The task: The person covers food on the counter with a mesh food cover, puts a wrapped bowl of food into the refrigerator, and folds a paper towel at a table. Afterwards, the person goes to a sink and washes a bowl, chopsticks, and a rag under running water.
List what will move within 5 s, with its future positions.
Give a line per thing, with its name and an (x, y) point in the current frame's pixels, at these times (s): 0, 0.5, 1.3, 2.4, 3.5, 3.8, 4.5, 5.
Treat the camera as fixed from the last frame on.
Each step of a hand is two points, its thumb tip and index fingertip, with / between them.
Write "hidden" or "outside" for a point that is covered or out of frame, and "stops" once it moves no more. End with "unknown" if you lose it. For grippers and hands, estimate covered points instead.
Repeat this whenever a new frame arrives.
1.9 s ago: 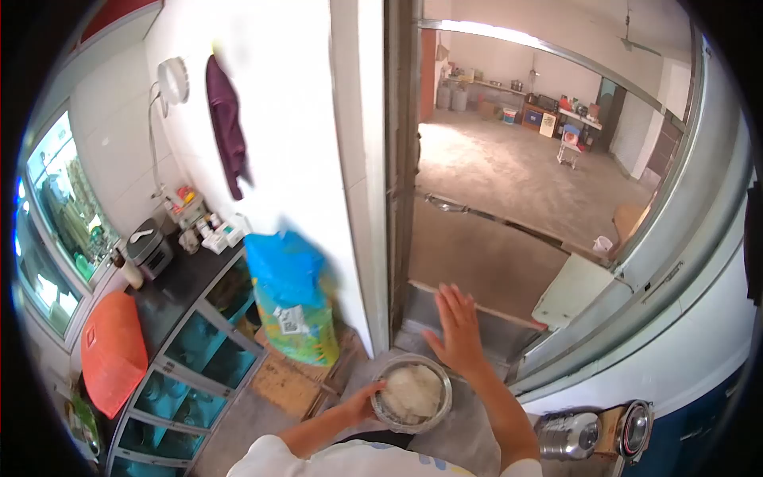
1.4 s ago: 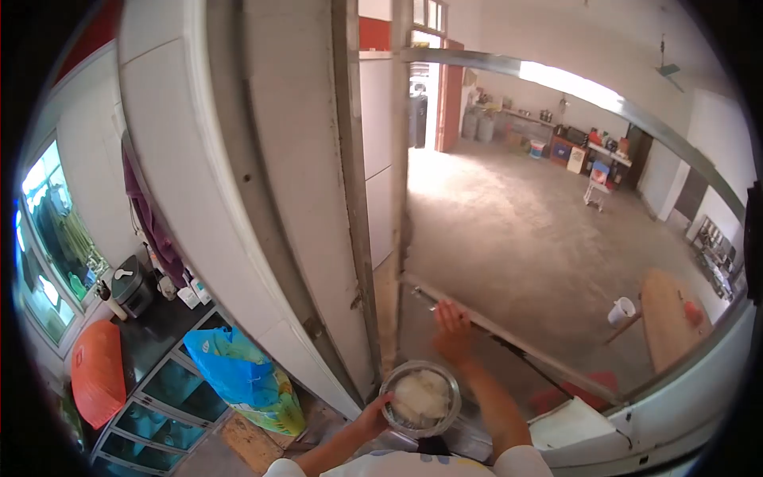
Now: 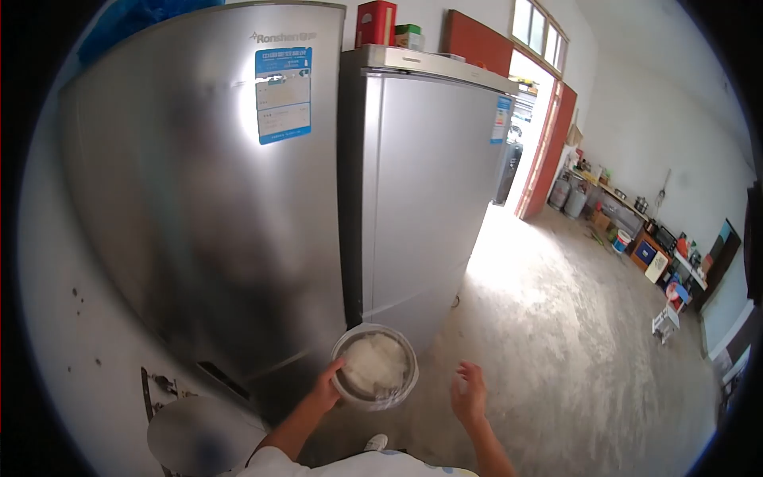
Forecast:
plastic-wrapped steel bowl of rice: (374, 366) (320, 353) (368, 319) (418, 166) (439, 204) (431, 198) (398, 183) (404, 182)
silver refrigerator door: (427, 191) (424, 183) (530, 208) (543, 204) (556, 215) (554, 215) (558, 227) (563, 221)
left hand: (339, 359)/(353, 356) (287, 354)/(299, 346) (345, 326)/(350, 321) (411, 159)/(408, 170) (427, 199)/(426, 213) (423, 194)/(422, 204) (393, 171)/(394, 173) (395, 171)/(395, 174)
right hand: (454, 383)/(462, 363) (364, 291)/(359, 275) (486, 375)/(484, 361) (561, 320)/(573, 306) (564, 333)/(565, 328) (565, 330)/(568, 328) (564, 336)/(570, 336) (561, 336)/(567, 334)

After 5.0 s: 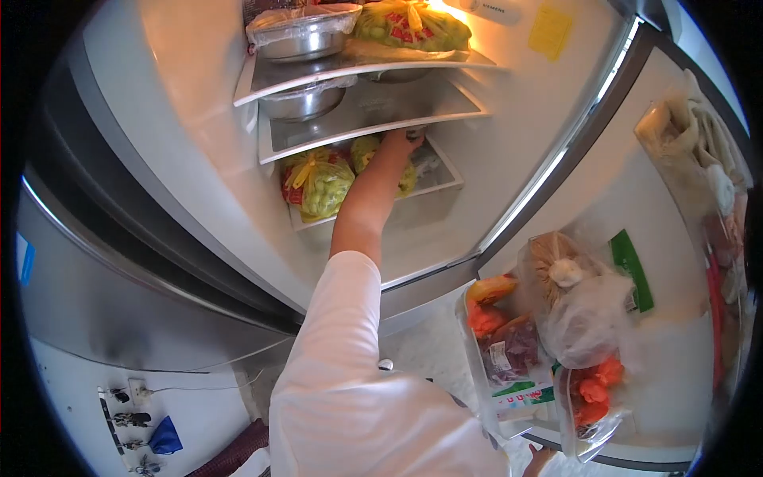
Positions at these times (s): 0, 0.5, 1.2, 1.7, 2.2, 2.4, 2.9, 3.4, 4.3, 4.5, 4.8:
silver refrigerator door: (638, 274) (631, 261) (605, 296) (316, 276) hidden hidden hidden hidden hidden hidden hidden
left hand: (397, 110)/(400, 113) (425, 244)/(420, 237) (309, 459)/(311, 455) outside outside outside outside unknown
right hand: (545, 436)/(554, 432) (536, 444)/(545, 433) (475, 452)/(459, 457) (355, 391)/(336, 392) outside outside outside outside unknown

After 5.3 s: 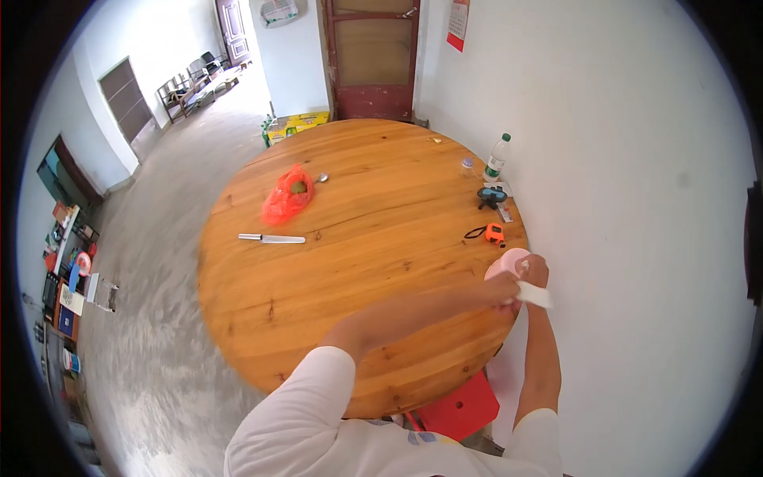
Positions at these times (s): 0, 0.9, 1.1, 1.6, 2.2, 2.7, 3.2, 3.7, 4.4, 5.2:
white paper towel: (532, 293) (398, 426) (392, 441) outside hidden hidden hidden (172, 399) (105, 369) hidden
left hand: (514, 300)/(519, 307) (381, 443)/(381, 430) (365, 457)/(372, 451) outside unknown
right hand: (526, 269)/(532, 257) (410, 436)/(409, 419) (397, 460)/(397, 440) outside unknown

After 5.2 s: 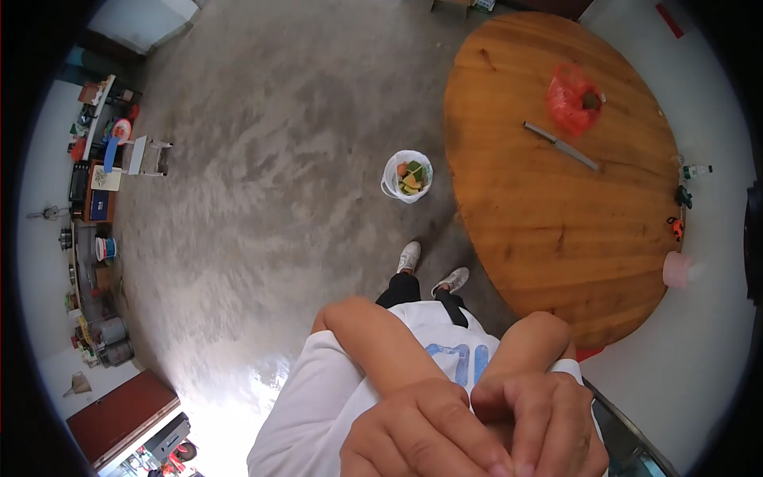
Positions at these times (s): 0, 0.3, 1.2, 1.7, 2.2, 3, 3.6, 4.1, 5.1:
left hand: outside outside (460, 252)/(473, 250) (430, 214)/(456, 219) (402, 203)/(402, 204) (363, 276)/(362, 277) (419, 333)/(417, 335) (469, 346)/(464, 345) (519, 461)/(517, 460)
right hand: outside outside (504, 238)/(511, 251) (430, 230)/(432, 196) (455, 272)/(465, 245) (438, 379)/(446, 366) (429, 473)/(433, 471) outside outside

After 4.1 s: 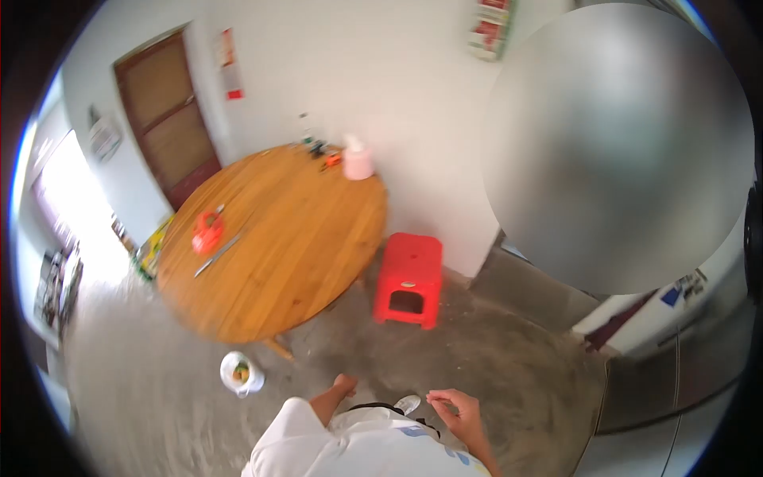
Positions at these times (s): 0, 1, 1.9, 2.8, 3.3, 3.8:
metal-framed screen door: (239, 245) (239, 245) (239, 245) (653, 231) (441, 252) (441, 252)
left hand: (354, 385)/(352, 389) (544, 335)/(543, 338) (668, 237)/(668, 232) (670, 285)/(673, 288) (649, 345)/(644, 352) unknown
right hand: (436, 403)/(434, 396) (725, 319)/(729, 298) (704, 262)/(705, 261) (649, 312)/(650, 307) (592, 287)/(589, 286) unknown

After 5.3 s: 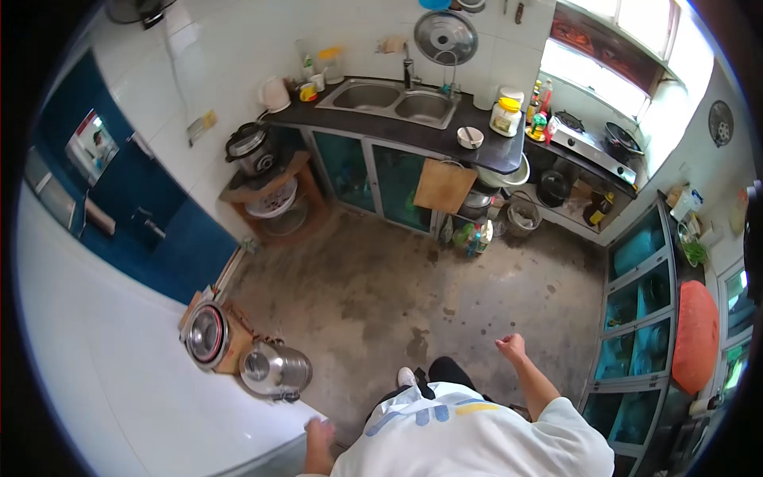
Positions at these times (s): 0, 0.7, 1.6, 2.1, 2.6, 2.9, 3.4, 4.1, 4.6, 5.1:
small white bowl: (470, 137) (470, 137) (469, 136) (428, 111) (354, 97) (364, 91) (375, 89) (379, 102) (384, 125) hidden
pair of black chopsticks: (470, 136) (470, 136) (496, 141) (451, 114) (421, 92) (427, 82) (426, 86) (417, 98) (382, 105) (374, 103)
left hand: (320, 415)/(320, 417) (389, 198)/(391, 197) (460, 131)/(460, 133) (421, 106)/(422, 106) (350, 90)/(352, 96) (358, 85)/(360, 91) (370, 83)/(372, 89) (373, 95)/(377, 102) (379, 120)/(379, 122) (372, 95)/(374, 97)
right hand: (494, 347)/(501, 342) (501, 190)/(503, 187) (482, 136)/(486, 141) (433, 109)/(437, 111) (406, 83)/(406, 87) (417, 73)/(413, 78) (414, 79)/(411, 83) (405, 91)/(404, 94) (378, 95)/(375, 97) (372, 95)/(369, 97)

